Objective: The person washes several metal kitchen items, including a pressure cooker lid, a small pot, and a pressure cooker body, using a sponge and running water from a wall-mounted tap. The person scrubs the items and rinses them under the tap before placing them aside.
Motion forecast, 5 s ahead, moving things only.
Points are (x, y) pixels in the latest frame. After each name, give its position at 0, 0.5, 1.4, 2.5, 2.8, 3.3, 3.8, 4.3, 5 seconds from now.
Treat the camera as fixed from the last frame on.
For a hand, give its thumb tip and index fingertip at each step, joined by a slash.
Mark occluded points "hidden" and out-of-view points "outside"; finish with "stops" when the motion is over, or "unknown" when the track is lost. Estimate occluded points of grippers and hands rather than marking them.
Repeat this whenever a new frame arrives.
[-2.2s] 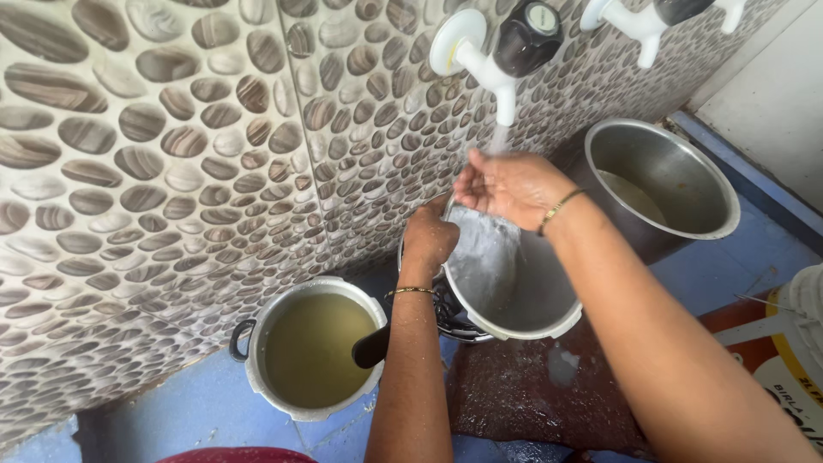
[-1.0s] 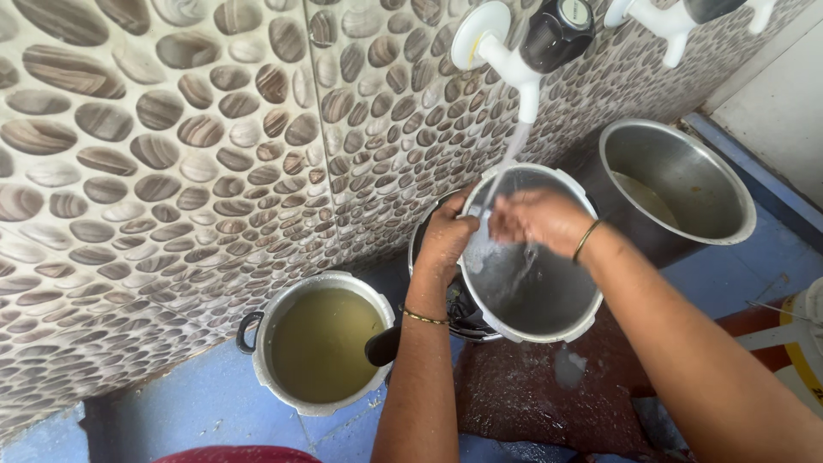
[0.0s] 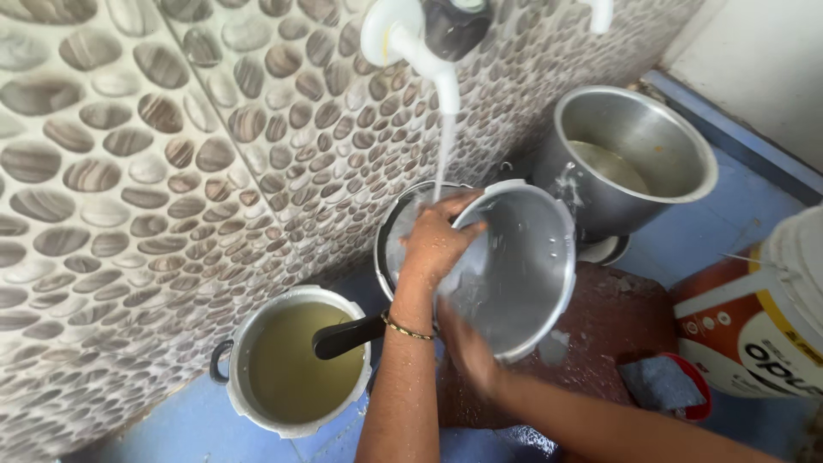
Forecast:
large aluminium pressure cooker with long black handle: (495, 270) (489, 268) (592, 255) (469, 254) (474, 244) (476, 250) (483, 250) (483, 250) (475, 243)
black tap knob: (457, 23) (457, 23) (457, 23) (457, 23) (457, 23) (457, 23) (457, 23) (457, 23) (425, 21)
left hand: (476, 231)/(477, 195) (505, 272)/(540, 227) (722, 402)/(768, 371) (408, 261)/(391, 208) (405, 246)/(388, 203) (408, 225)/(394, 203) (418, 201)/(408, 168) (423, 218)/(412, 202) (395, 219)/(386, 186)
right hand: (444, 331)/(437, 310) (519, 325)/(505, 323) (515, 323)/(501, 315) (515, 210)/(524, 189) (437, 143)/(427, 156) (405, 122)/(421, 143) (433, 155)/(420, 155) (441, 153)/(430, 153) (434, 60)/outside

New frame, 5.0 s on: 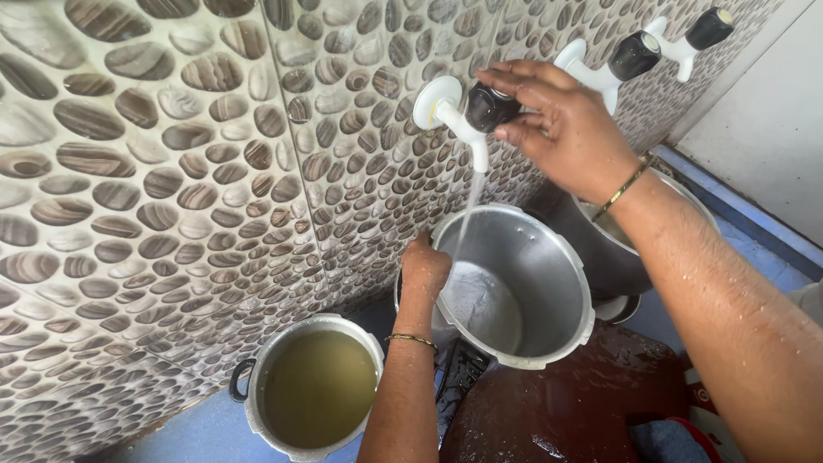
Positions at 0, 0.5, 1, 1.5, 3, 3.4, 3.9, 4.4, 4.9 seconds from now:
large aluminium pressure cooker with long black handle: (511, 286) (511, 287) (513, 297) (557, 317) (629, 305) (692, 311) (787, 158) hidden hidden
left hand: (437, 258)/(430, 228) (435, 260)/(433, 238) (442, 269)/(448, 241) (551, 312)/(600, 269) (719, 446)/(754, 423) outside/(810, 445) outside unknown
right hand: (497, 132)/(483, 85) (484, 122)/(487, 72) (534, 150)/(542, 152) (517, 332)/(518, 323) (616, 304)/(595, 298) outside (595, 178)/(555, 167) unknown

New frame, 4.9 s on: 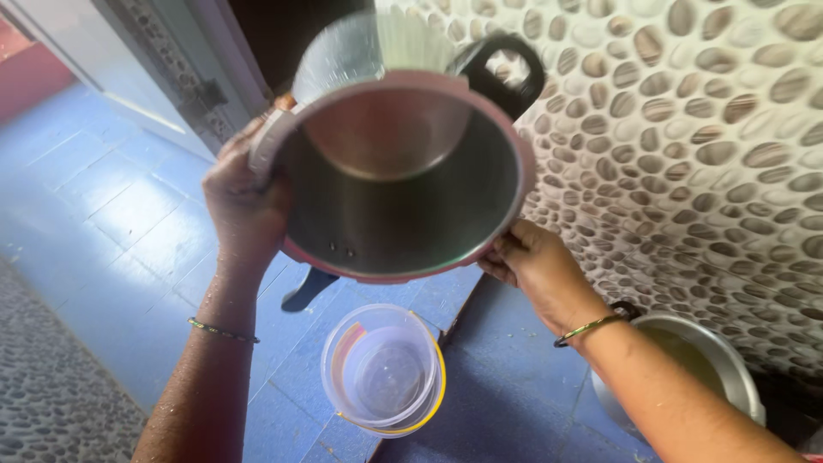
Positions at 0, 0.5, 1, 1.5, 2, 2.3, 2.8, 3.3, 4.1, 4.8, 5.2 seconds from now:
large aluminium pressure cooker with long black handle: (396, 161) (362, 202) (376, 230) (369, 246) (376, 237) (375, 241) (381, 230) stops
clear plastic bucket with yellow handle: (383, 370) (383, 370) (383, 370) (383, 370) (422, 359) (427, 373) (431, 372) (454, 382) (473, 382) (405, 285) (285, 281)
left hand: (275, 175)/(283, 120) (325, 194)/(340, 156) (335, 228)/(328, 210) (332, 256)/(326, 243) (354, 250)/(337, 252) (365, 274)/(345, 266) (365, 292)/(382, 301) (413, 374)/(421, 337) (426, 384)/(412, 370) (376, 297)/(372, 287) (293, 295)/(281, 286)
right hand: (497, 236)/(481, 234) (435, 325)/(423, 282) (421, 349)/(392, 301) (453, 314)/(450, 274) (463, 338)/(460, 333) (469, 350)/(456, 339) (468, 340)/(457, 329) (464, 351)/(469, 326) (501, 343)/(500, 332) (548, 229)/(558, 223) (558, 243)/(568, 233)

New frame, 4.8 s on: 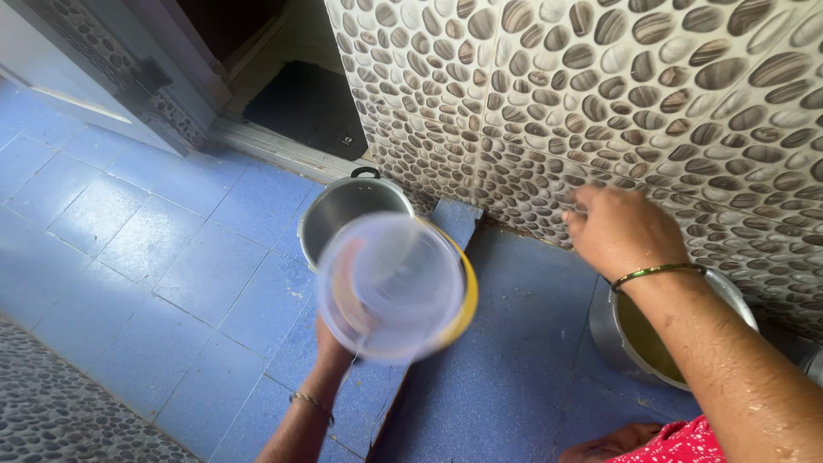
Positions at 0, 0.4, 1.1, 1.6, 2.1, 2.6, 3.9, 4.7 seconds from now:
small aluminium pressure cooker with black loop handle: (662, 327) (662, 327) (662, 327) (662, 327) (662, 327) (681, 329) (630, 343) (692, 355)
clear plastic bucket with yellow handle: (393, 288) (253, 308) (225, 424) (224, 437) hidden hidden hidden hidden
left hand: (362, 306)/(356, 293) (265, 323)/(250, 312) (279, 433)/(268, 429) (359, 401)/(333, 382) (599, 269)/(594, 230) (612, 336)/(594, 305) (626, 293)/(631, 274) (725, 270)/(711, 261)
right hand: (563, 215)/(572, 202) (576, 229)/(584, 211) (561, 256)/(569, 239) (552, 281)/(555, 259) (623, 267)/(610, 260) (763, 366)/(758, 345) (576, 402)/(571, 398) (726, 377)/(699, 380)

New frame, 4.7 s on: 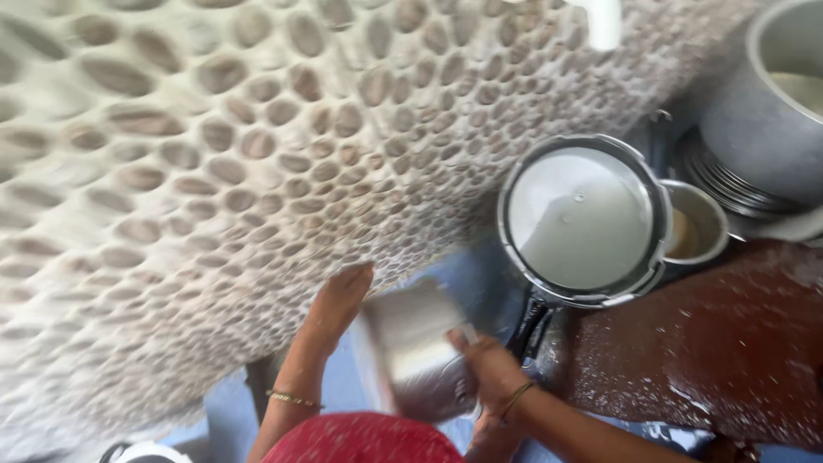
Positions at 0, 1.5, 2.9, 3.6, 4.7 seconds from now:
small aluminium pressure cooker with black loop handle: (414, 352) (811, 306) (762, 306) (777, 300) (793, 288)
left hand: (369, 277)/(370, 268) (760, 246)/(769, 214) outside outside outside
right hand: (453, 333)/(451, 346) (726, 359)/(748, 338) outside outside (652, 323)/(661, 301)

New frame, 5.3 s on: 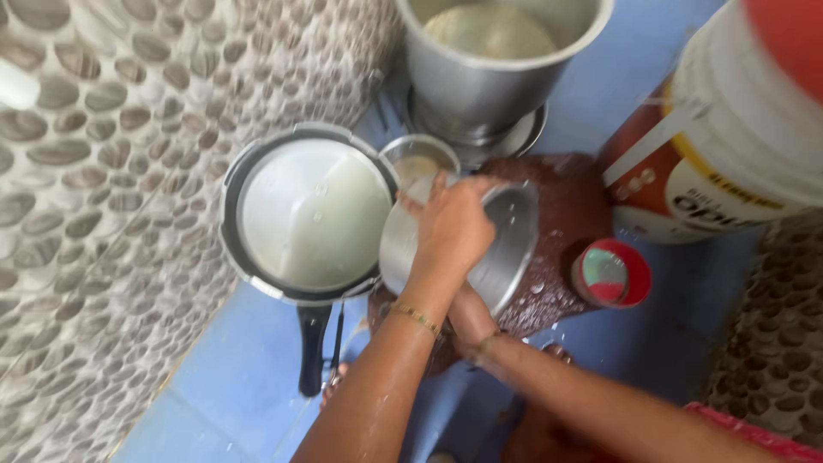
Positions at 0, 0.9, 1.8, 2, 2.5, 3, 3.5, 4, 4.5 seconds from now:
left hand: (472, 227)/(500, 191) (480, 235)/(509, 202) (473, 226)/(497, 195) (476, 213)/(491, 181) (469, 235)/(491, 192) (470, 226)/(494, 195) (480, 215)/(497, 195) stops
right hand: (443, 290)/(436, 290) (433, 313)/(429, 294) (480, 292)/(473, 272) (452, 325)/(450, 300) (442, 289)/(438, 268) (444, 319)/(443, 292) (451, 314)/(451, 292) (437, 329)/(436, 304) (440, 329)/(438, 303)

